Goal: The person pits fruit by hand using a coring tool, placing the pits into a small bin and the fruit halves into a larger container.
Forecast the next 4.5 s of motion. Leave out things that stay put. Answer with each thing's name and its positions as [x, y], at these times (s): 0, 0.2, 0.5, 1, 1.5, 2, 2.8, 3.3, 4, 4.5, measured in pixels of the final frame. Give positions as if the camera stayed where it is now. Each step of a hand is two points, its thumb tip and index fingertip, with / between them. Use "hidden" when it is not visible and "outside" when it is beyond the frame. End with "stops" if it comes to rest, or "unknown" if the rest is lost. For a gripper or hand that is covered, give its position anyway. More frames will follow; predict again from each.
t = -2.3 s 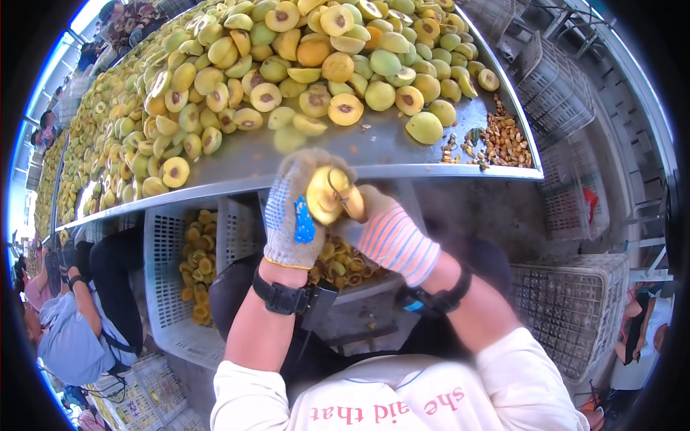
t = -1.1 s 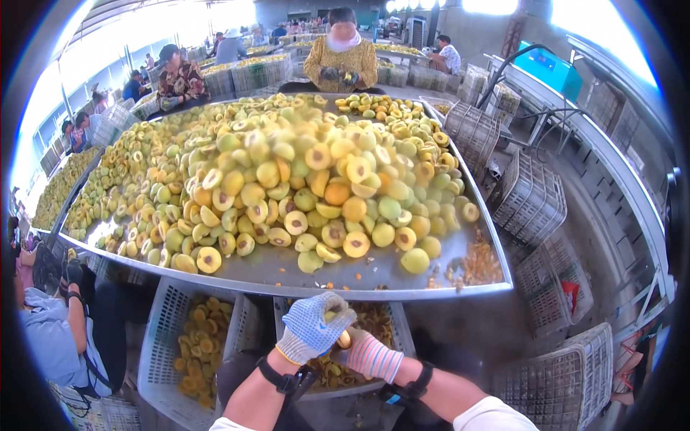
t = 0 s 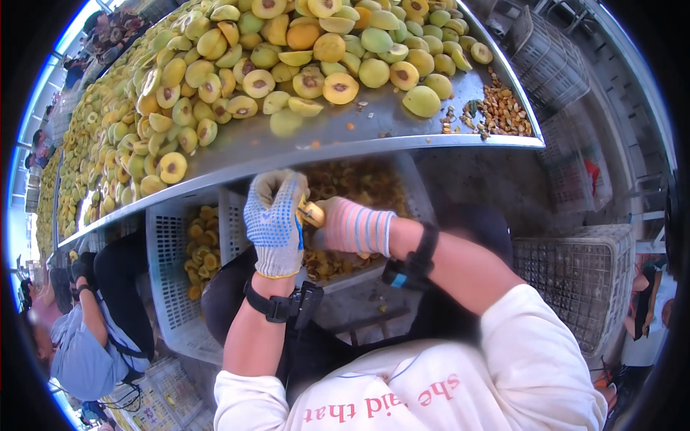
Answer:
wooden-handled loop coring tool: [312, 213] [311, 219] [311, 219] [315, 219] [311, 209] [309, 208] [317, 209] [358, 212] [353, 248] [324, 258]
yellow peach half: [300, 205] [286, 200] [285, 200] [290, 192] [295, 184] [309, 183] [274, 181] [157, 288] hidden hidden
small yellow peach slice: hidden hidden hidden hidden hidden hidden [309, 191] [353, 196] [345, 236] [311, 243]
left hand: [293, 178]/[292, 176] [303, 187]/[293, 182] [305, 193]/[297, 186] [309, 192]/[303, 185] [302, 185]/[299, 163] [297, 164]/[302, 152] [244, 156]/[272, 148] [146, 281]/[148, 269] [248, 306]/[245, 305] [185, 279]/[183, 236]
right hand: [316, 239]/[315, 233] [316, 245]/[317, 243] [314, 261]/[312, 260] [346, 243]/[344, 241] [300, 247]/[304, 238] [293, 246]/[299, 238] [310, 227]/[304, 210] [355, 235]/[349, 220] [348, 259]/[347, 247] [323, 294]/[323, 271]

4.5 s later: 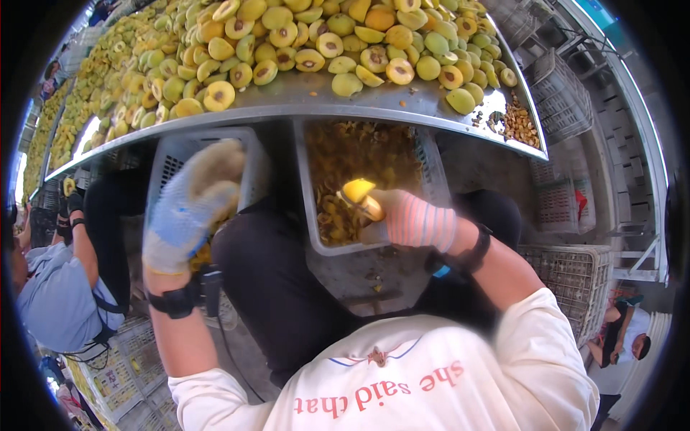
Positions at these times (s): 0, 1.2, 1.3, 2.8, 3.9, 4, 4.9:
wooden-handled loop coring tool: [368, 206] hidden hidden [408, 184] [462, 154] [460, 154] [501, 179]
small yellow peach slice: [358, 190] hidden hidden [395, 169] hidden hidden hidden
left hand: [235, 190]/[234, 152] [458, 241]/[474, 192] [458, 241]/[473, 192] [403, 175]/[403, 149] [414, 187]/[413, 190] [417, 196]/[412, 195] [409, 196]/[397, 192]
right hand: [363, 240]/[361, 220] [453, 268]/[443, 248] [452, 268]/[442, 248] [412, 195]/[413, 181] [452, 164]/[465, 152] [453, 166]/[465, 153] [485, 186]/[494, 174]

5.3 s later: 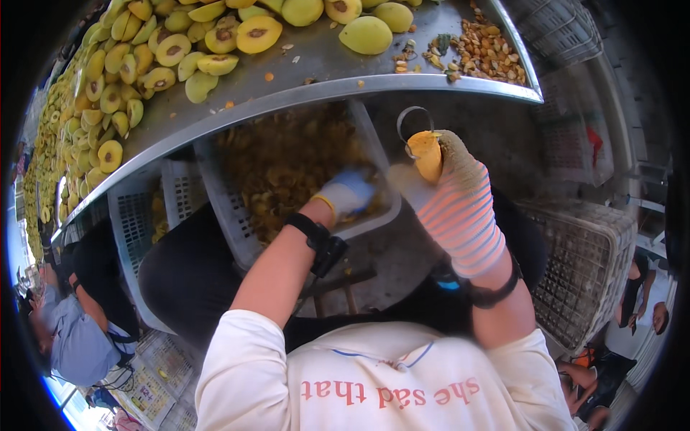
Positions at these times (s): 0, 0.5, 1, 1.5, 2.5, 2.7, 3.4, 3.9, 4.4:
wooden-handled loop coring tool: [425, 152] [362, 160] [393, 73] [413, 63] hidden hidden [224, 136] [237, 137] [238, 141]
yellow peach half with pit: outside outside outside outside hidden hidden [251, 106] [247, 122] [252, 124]
left hand: [361, 174]/[355, 172] [321, 226]/[322, 216] [203, 131]/[223, 116] [206, 126]/[221, 116] [238, 125]/[255, 118] [231, 120]/[248, 108] [128, 128]/[163, 97] [147, 116]/[180, 93] [158, 121]/[185, 102]
right hand: [397, 173]/[414, 145] [341, 184]/[357, 154] [397, 98]/[405, 83] [439, 71]/[438, 69] [459, 19]/[463, 8] [450, 15]/[452, 1] [208, 179]/[225, 120] [257, 164]/[252, 125] [249, 173]/[252, 128]

